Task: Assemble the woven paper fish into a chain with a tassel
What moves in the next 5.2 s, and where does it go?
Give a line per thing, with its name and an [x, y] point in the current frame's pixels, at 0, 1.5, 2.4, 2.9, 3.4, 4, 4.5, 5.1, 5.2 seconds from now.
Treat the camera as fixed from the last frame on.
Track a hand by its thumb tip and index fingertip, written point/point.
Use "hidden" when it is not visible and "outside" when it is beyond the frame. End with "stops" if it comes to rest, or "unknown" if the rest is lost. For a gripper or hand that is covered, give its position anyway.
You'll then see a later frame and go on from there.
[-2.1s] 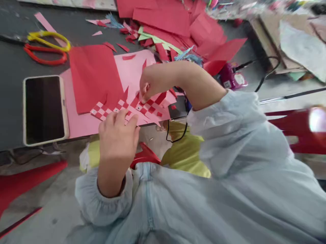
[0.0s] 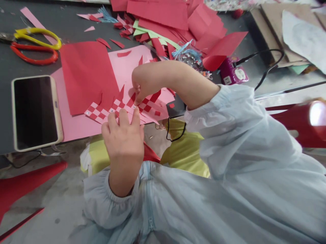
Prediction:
left hand: [138, 125]/[136, 109] [136, 126]/[130, 108] [137, 128]/[131, 109] [135, 125]/[131, 109] [138, 128]/[136, 111] [138, 133]/[128, 114] [137, 134]/[135, 117] [139, 131]/[134, 116] [140, 131]/[134, 114]
right hand: [135, 104]/[142, 96] [135, 107]/[142, 96] [133, 110]/[148, 93] [136, 105]/[144, 93] [131, 106]/[141, 95] [153, 117]/[151, 114] [151, 121]/[146, 119] [157, 121]/[146, 123] [156, 121]/[147, 124]

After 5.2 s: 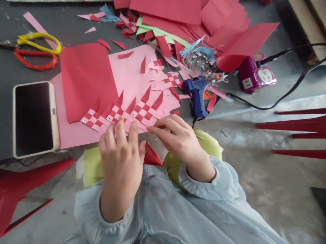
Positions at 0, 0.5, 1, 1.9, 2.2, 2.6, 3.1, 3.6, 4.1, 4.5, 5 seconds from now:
left hand: [139, 140]/[134, 121] [139, 138]/[137, 118] [139, 138]/[137, 120] [138, 134]/[132, 115] [139, 132]/[133, 117] [136, 134]/[134, 116] [133, 136]/[133, 117] [133, 139]/[129, 121] [90, 146]/[99, 127] [79, 137]/[81, 115] [86, 134]/[83, 111]
right hand: [157, 130]/[147, 133] [152, 128]/[144, 125] [140, 124]/[135, 111] [141, 128]/[137, 115] [142, 127]/[138, 116] [142, 128]/[137, 116] [141, 129]/[136, 116] [138, 133]/[138, 114] [147, 136]/[145, 122] [154, 129]/[149, 122] [161, 123]/[154, 120]

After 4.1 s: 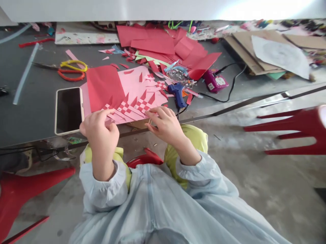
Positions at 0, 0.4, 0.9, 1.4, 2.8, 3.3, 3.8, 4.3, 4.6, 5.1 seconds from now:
chain of red and pink woven paper fish: [126, 108] [127, 108] [128, 109] [126, 109] [109, 106] [108, 107] [108, 107] [104, 104] stops
left hand: [108, 125]/[114, 113] [99, 121]/[101, 107] [103, 121]/[102, 105] [106, 117]/[108, 114] [104, 115]/[105, 107] [119, 117]/[116, 109] [118, 118]/[116, 110] [125, 105]/[126, 102] [147, 90]/[144, 87] [155, 84]/[150, 82]
right hand: [147, 123]/[145, 113] [152, 118]/[148, 115] [157, 112]/[152, 112] [156, 100]/[152, 100] [131, 99]/[122, 100] [126, 109]/[117, 105] [140, 93]/[123, 87] [185, 73]/[174, 72] [185, 73]/[181, 80] [201, 72]/[197, 81]

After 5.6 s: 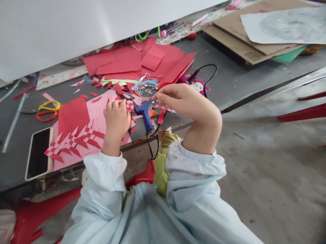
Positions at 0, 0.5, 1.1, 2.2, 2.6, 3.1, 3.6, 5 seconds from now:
single red and pink woven paper fish: [128, 106] [116, 99] [106, 110] [100, 140] [99, 141] [92, 145] [80, 149] [104, 162]
left hand: [128, 111]/[125, 101] [110, 99]/[108, 99] [103, 111]/[100, 113] [90, 141]/[90, 140] [87, 150]/[90, 149] [91, 152]/[91, 161] [75, 157]/[75, 166] [99, 170]/[94, 181]
right hand: [156, 97]/[156, 105] [135, 90]/[135, 90] [98, 106]/[112, 110] [95, 131]/[104, 130] [95, 133]/[104, 131] [87, 136]/[97, 135] [89, 132]/[94, 135] [103, 153]/[110, 151]

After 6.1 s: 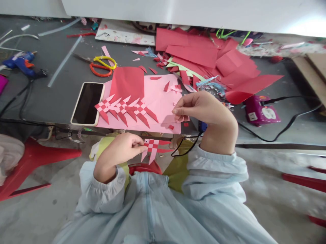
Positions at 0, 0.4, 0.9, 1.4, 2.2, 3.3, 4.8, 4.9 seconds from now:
single red and pink woven paper fish: [153, 144] [153, 145] [154, 146] [156, 145] [143, 133] stops
left hand: [146, 148]/[137, 154] [146, 149]/[138, 155] [146, 149]/[138, 154] [148, 147]/[141, 153] [135, 132]/[135, 138] [137, 133]/[137, 136] stops
right hand: [168, 114]/[175, 116] [167, 114]/[175, 116] [167, 115]/[174, 116] [167, 115]/[172, 117] [141, 118]/[138, 109] [141, 120]/[137, 115] [143, 111]/[142, 115] [144, 110]/[142, 114]

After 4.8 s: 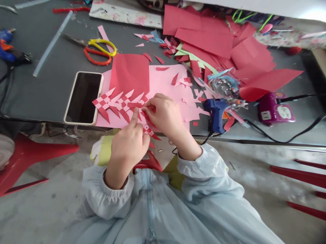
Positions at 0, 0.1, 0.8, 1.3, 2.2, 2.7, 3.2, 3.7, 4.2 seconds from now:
right hand: [147, 107]/[146, 112] [148, 106]/[146, 111] [173, 91]/[168, 92] [154, 105]/[145, 108] [151, 104]/[148, 111] [152, 102]/[147, 107] [173, 105]/[167, 108] [169, 117]/[157, 117] [173, 118]/[163, 117]

